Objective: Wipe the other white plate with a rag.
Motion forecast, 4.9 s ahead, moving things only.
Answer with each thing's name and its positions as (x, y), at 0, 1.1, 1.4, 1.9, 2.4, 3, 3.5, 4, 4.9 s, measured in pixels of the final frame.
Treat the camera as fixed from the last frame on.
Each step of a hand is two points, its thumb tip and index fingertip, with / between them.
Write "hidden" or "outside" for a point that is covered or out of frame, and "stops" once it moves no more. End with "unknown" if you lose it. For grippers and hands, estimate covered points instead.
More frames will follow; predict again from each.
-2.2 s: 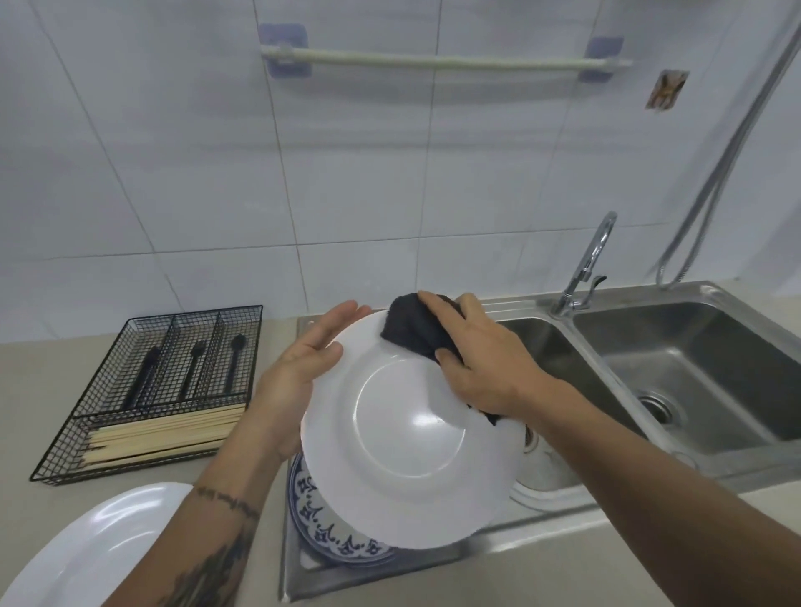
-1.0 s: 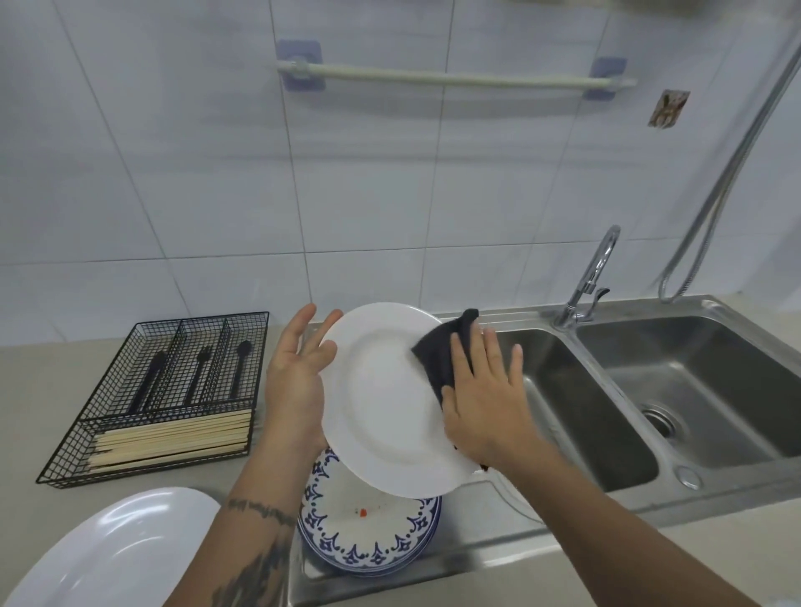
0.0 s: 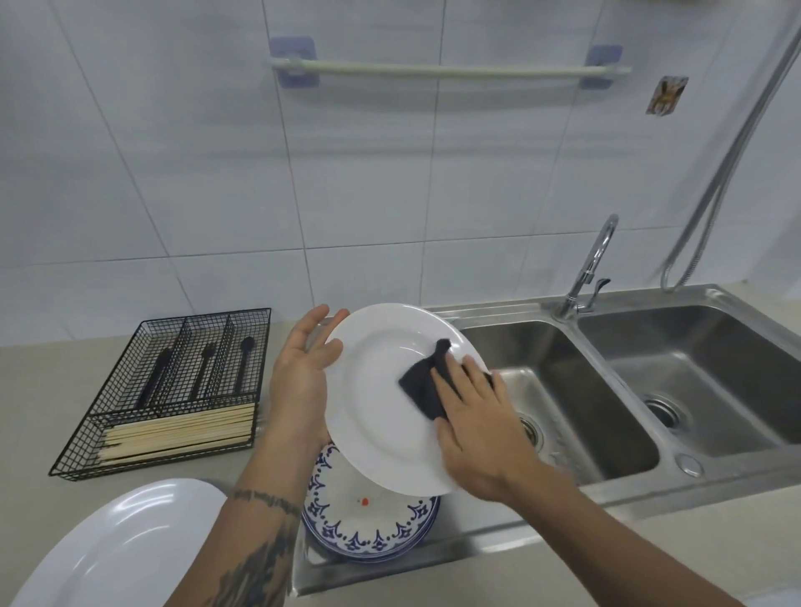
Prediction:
white plate: (403, 399) (388, 360) (383, 351) (419, 384) (419, 402) (409, 370) (432, 316) (458, 361) (421, 342)
black rag: (433, 383) (388, 401) (399, 377) (504, 326) (429, 310) (451, 312) (467, 346) (418, 280) (488, 367)
left hand: (340, 346)/(332, 309) (310, 324)/(299, 298) (307, 325)/(297, 308) (357, 319)/(367, 285) (371, 318)/(376, 286) (330, 322)/(324, 298) (354, 304)/(350, 284) (385, 314)/(384, 276) (336, 315)/(333, 295)
right hand: (439, 414)/(433, 363) (388, 447)/(381, 376) (426, 400)/(398, 376) (479, 334)/(469, 301) (440, 357)/(435, 296) (451, 328)/(452, 278) (449, 383)/(471, 321) (419, 317)/(417, 265) (481, 382)/(500, 326)

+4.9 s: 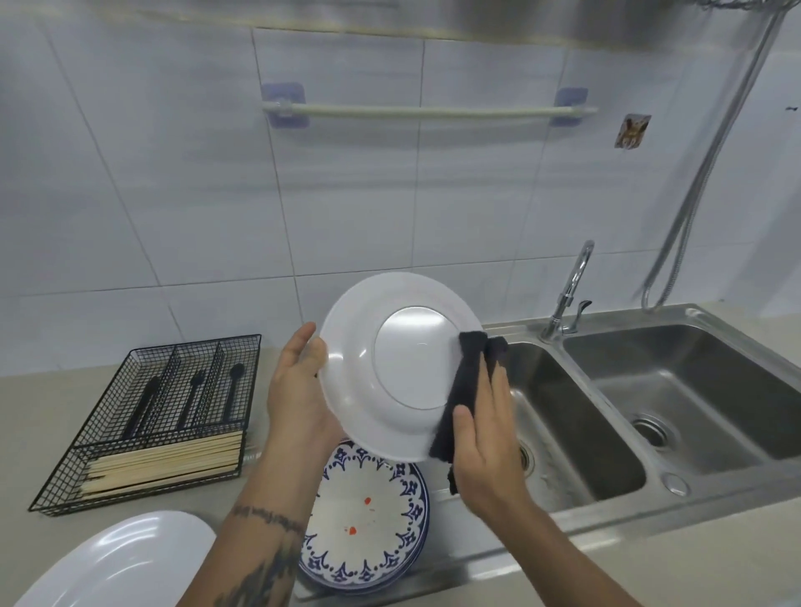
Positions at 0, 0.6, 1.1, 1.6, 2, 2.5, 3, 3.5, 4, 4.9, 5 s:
white plate: (404, 367) (424, 415) (406, 406) (408, 355) (404, 395) (398, 370) (409, 372) (404, 395) (380, 390) (344, 385) (342, 379)
black rag: (468, 390) (427, 338) (428, 337) (422, 389) (407, 333) (383, 385) (461, 319) (396, 317) (427, 331) (371, 379) (367, 391)
left hand: (321, 342)/(318, 323) (354, 360)/(360, 343) (341, 354)/(344, 337) (336, 331)/(339, 318) (350, 339)/(353, 322) (330, 338)/(345, 325) (332, 336)/(341, 322) (334, 342)/(338, 323) (308, 345)/(313, 325) (312, 363)/(285, 310) (305, 381)/(281, 321)
right hand: (462, 405)/(479, 350) (427, 350)/(424, 311) (430, 350)/(423, 310) (412, 423)/(420, 363) (401, 348)/(406, 305) (387, 432)/(371, 378) (463, 337)/(462, 292) (398, 348)/(387, 310) (433, 335)/(418, 296) (389, 396)/(370, 365) (387, 411)/(368, 380)

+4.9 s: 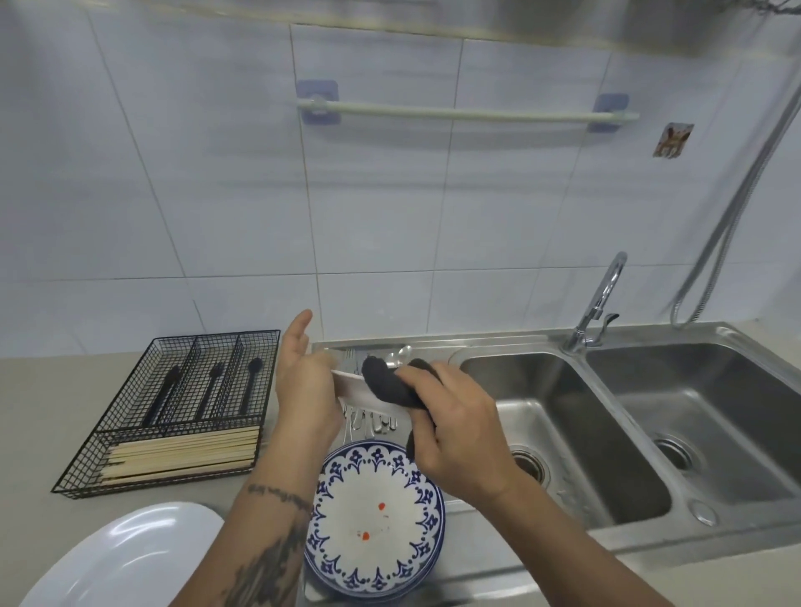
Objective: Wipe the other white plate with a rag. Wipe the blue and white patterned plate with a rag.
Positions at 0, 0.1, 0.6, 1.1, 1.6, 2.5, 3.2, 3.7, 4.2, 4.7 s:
white plate: (369, 389) (367, 383) (406, 433) (342, 428) (356, 422) (144, 552) outside outside outside outside
black rag: (398, 386) (393, 396) (438, 407) (381, 441) (353, 411) (254, 443) (233, 469) (262, 467) (371, 450) (426, 467)
left hand: (337, 364)/(312, 308) (328, 382)/(307, 319) (340, 397)/(325, 348) (275, 404)/(254, 367) (280, 394)/(262, 358) (12, 601)/outside outside outside (294, 510)/(284, 488) (307, 512)/(298, 477)
right hand: (416, 404)/(398, 370) (413, 419)/(394, 386) (443, 417)/(436, 381) (399, 457)/(370, 439) (336, 452)/(332, 394) (285, 452)/(251, 438) (263, 478)/(229, 467) (290, 477)/(256, 466) (398, 468)/(372, 450) (449, 489)/(424, 468)

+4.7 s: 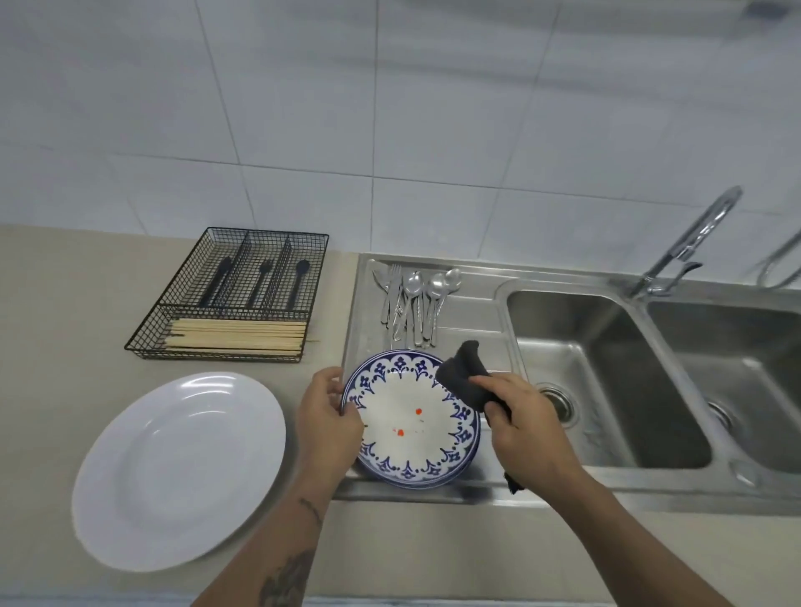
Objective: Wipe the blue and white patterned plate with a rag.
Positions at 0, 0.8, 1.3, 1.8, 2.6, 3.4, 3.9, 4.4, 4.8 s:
black rag: (471, 380) (458, 397) (448, 348) (473, 320) (475, 304) (433, 333) (453, 294) (425, 319) (482, 343)
blue and white patterned plate: (411, 417) (398, 407) (428, 362) (452, 324) (455, 343) (462, 337) (466, 346) (472, 352) (439, 345)
left hand: (349, 403)/(341, 372) (340, 375)/(331, 345) (353, 333)/(348, 299) (390, 303)/(370, 243) (400, 306)/(385, 251) (394, 295)/(384, 251) (399, 298)/(392, 251) (404, 294)/(394, 258) (391, 314)/(373, 257)
right hand: (492, 404)/(468, 381) (483, 419)/(458, 399) (456, 389)/(446, 346) (485, 354)/(475, 311) (460, 341)/(472, 286) (421, 368)/(413, 309) (446, 343)/(452, 278) (408, 361)/(408, 294) (476, 378)/(473, 328)

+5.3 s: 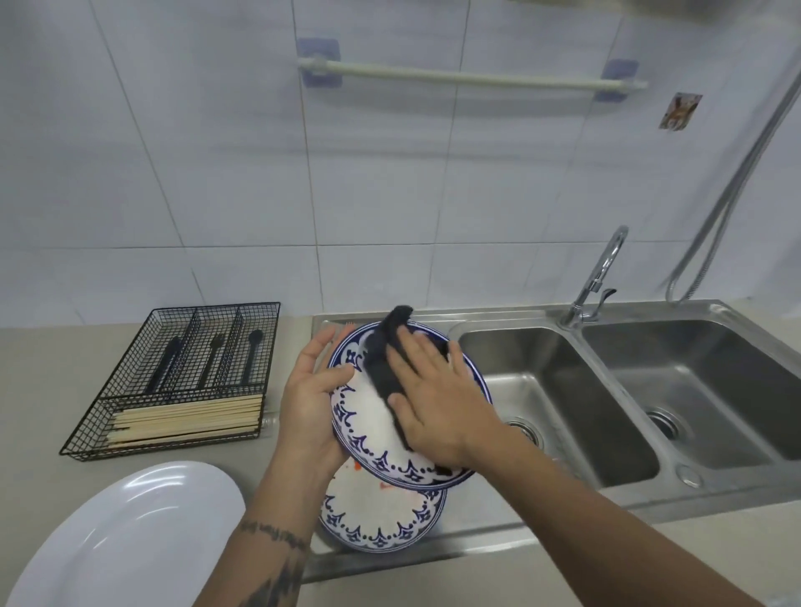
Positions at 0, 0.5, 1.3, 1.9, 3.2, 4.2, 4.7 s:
black rag: (398, 359) (395, 434) (459, 417) (442, 326) (477, 310) (492, 343) (394, 307)
blue and white patterned plate: (411, 405) (376, 387) (389, 409) (435, 408) (437, 390) (424, 343) (425, 323)
left hand: (356, 372)/(340, 329) (324, 364)/(301, 323) (327, 355)/(334, 318) (378, 333)/(384, 301) (397, 346)/(393, 299) (356, 319)/(348, 288) (359, 310)/(355, 267)
right hand: (393, 391)/(389, 343) (395, 461)/(379, 418) (444, 403)/(433, 395) (428, 386)/(418, 321) (484, 344)/(477, 297) (482, 387)/(495, 324) (389, 365)/(372, 290)

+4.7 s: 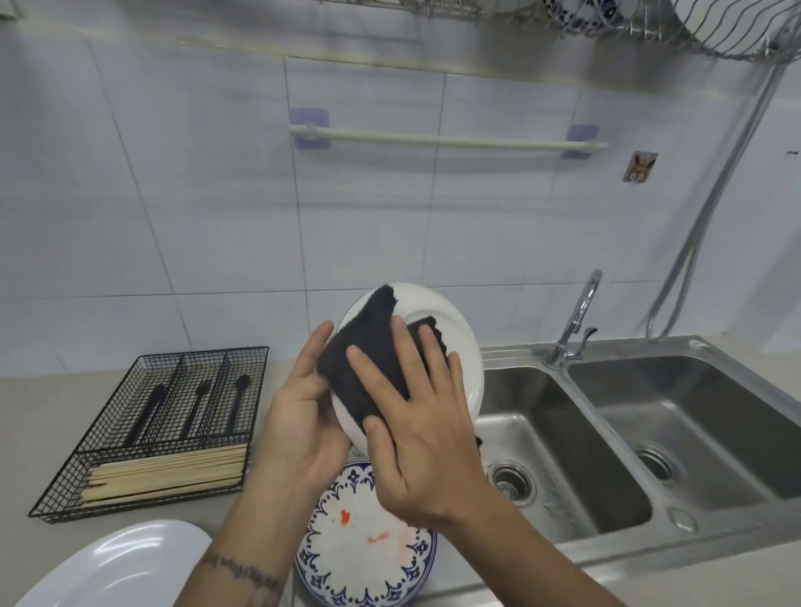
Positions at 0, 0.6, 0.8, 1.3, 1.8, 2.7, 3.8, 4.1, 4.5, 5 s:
black rag: (376, 360) (385, 323) (416, 328) (444, 407) (449, 391) (384, 469) (311, 488) (226, 533) (162, 577) (185, 563)
blue and white patterned plate: (407, 373) (394, 415) (392, 410) (391, 393) (377, 400) (348, 426) (320, 486) (195, 575) outside outside
left hand: (342, 361)/(339, 319) (348, 375)/(345, 330) (344, 374)/(338, 331) (335, 371)/(327, 337) (331, 379)/(332, 326) (291, 410)/(274, 361) (244, 480)/(223, 410) outside/(55, 539) outside outside
right hand: (371, 417)/(354, 344) (391, 358)/(377, 310) (420, 345)/(408, 303) (429, 445)/(442, 383) (456, 362)/(447, 313) (399, 473)/(365, 445) (315, 531)/(275, 480) (265, 585)/(217, 534) (215, 592)/(158, 567) (237, 576)/(184, 554)

